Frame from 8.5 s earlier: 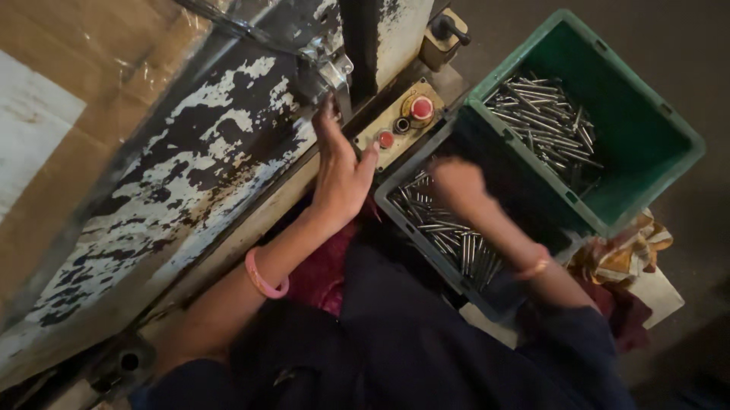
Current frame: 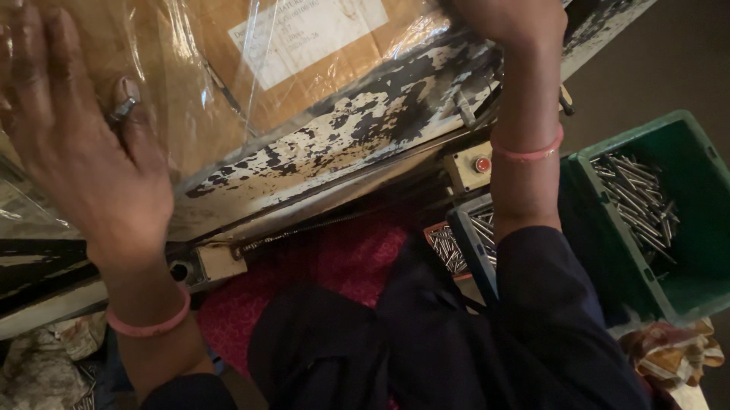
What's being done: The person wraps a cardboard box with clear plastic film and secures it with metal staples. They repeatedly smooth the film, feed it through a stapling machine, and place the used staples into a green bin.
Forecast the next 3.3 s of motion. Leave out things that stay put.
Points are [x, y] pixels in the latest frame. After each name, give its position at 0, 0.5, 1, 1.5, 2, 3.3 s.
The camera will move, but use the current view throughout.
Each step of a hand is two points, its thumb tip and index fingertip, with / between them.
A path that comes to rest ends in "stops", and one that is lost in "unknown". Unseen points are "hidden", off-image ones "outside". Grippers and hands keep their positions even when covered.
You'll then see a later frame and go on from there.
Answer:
sliding machine door with plastic-covered cardboard top: [274, 97] [274, 97] [274, 97] [274, 97] [258, 80] outside
steel rod: [123, 108] [127, 109] [154, 107] [428, 135] [534, 109] [329, 62]
left hand: [106, 76]/[61, 17] [119, 82]/[69, 27] [164, 85]/[94, 29] [438, 130]/[443, 71] [499, 94]/[491, 80] [197, 175]/[217, 196]

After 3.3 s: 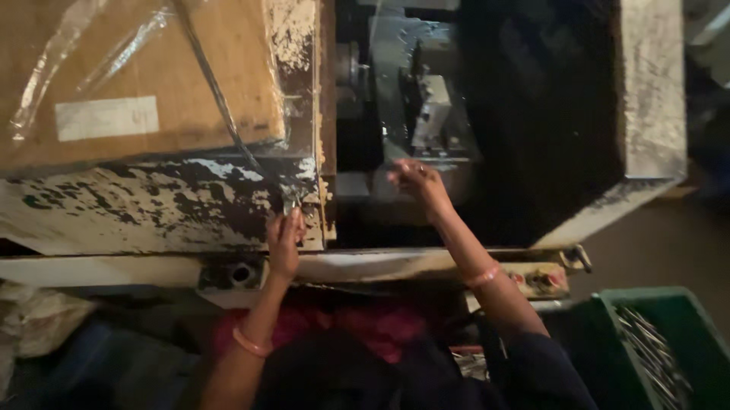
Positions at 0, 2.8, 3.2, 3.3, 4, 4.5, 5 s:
sliding machine door with plastic-covered cardboard top: [97, 142] [82, 136] [82, 136] [82, 136] [82, 136] [82, 136] [70, 149]
steel rod: [420, 171] hidden hidden hidden hidden [360, 66] [360, 66]
steel rod: [365, 67] hidden hidden hidden hidden hidden [392, 134]
left hand: [297, 208]/[299, 230] [217, 268]/[212, 278] [217, 263]/[226, 277] [209, 259]/[226, 271] [217, 273]/[219, 263] [229, 261]/[219, 267] [308, 242]/[290, 217]
right hand: [401, 161]/[391, 156] [356, 48]/[354, 59] [348, 42]/[343, 60] [348, 42]/[345, 60] [347, 35]/[339, 49] [354, 28]/[342, 49] [391, 83]/[370, 100]

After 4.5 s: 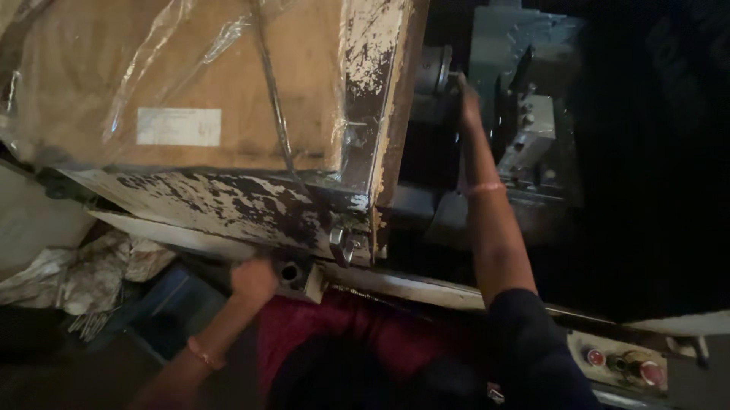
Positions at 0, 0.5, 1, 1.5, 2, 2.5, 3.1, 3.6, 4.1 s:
sliding machine door with plastic-covered cardboard top: [160, 148] [151, 160] [232, 167] [396, 241] [465, 234] [457, 225] [417, 202] stops
steel rod: hidden [470, 175] [535, 266] hidden hidden hidden hidden hidden hidden
left hand: [285, 262]/[276, 264] [359, 271]/[345, 242] [367, 289]/[329, 257] [469, 358]/[465, 301] [613, 392]/[587, 320] [633, 387]/[617, 331] [540, 367]/[551, 317] [491, 350]/[502, 313] [461, 349]/[471, 318]
right hand: [454, 41]/[436, 63] [485, 115]/[455, 133] [530, 273]/[518, 263] outside outside outside outside outside outside

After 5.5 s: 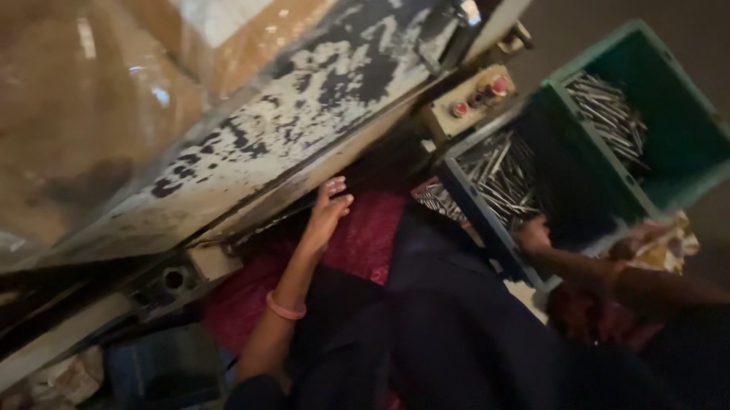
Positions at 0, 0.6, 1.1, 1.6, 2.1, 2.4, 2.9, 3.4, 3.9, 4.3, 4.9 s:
steel rod: hidden hidden hidden hidden hidden hidden hidden hidden [449, 166] [347, 179] [101, 183]
blue plastic bin of rods: [530, 188] [528, 195] [553, 191] [556, 186] stops
left hand: [351, 194]/[344, 174] [394, 204]/[394, 186] [485, 192]/[491, 175] [452, 158]/[456, 128] [400, 118]/[398, 86] [360, 100]/[365, 72] [417, 146]/[424, 127] [459, 179]/[465, 159] [452, 164]/[456, 155] [335, 158]/[349, 155] [107, 115]/[100, 95]
right hand: [497, 235]/[533, 208] [508, 229]/[536, 211] [507, 160]/[502, 157] [504, 163]/[502, 152] [493, 138]/[488, 126] [485, 120]/[477, 104] [492, 140]/[486, 128] [484, 179]/[485, 156] [464, 186]/[462, 172] [485, 119]/[469, 104] [517, 6]/outside

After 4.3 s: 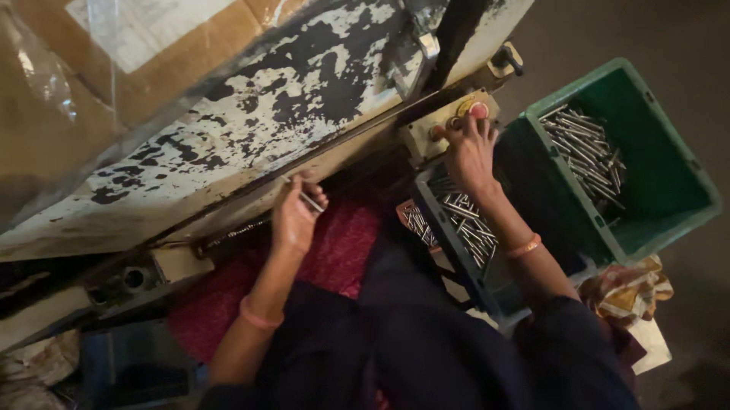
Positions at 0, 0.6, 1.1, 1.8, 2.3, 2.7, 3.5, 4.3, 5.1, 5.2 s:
steel rod: [306, 198] outside outside [22, 32] [28, 31] stops
left hand: [294, 176]/[310, 174] outside outside [10, 9]/outside [8, 3]/outside [14, 3]/outside [18, 3]/outside outside stops
right hand: [454, 148]/[437, 131] [462, 47]/[467, 2] outside outside outside outside outside outside outside outside

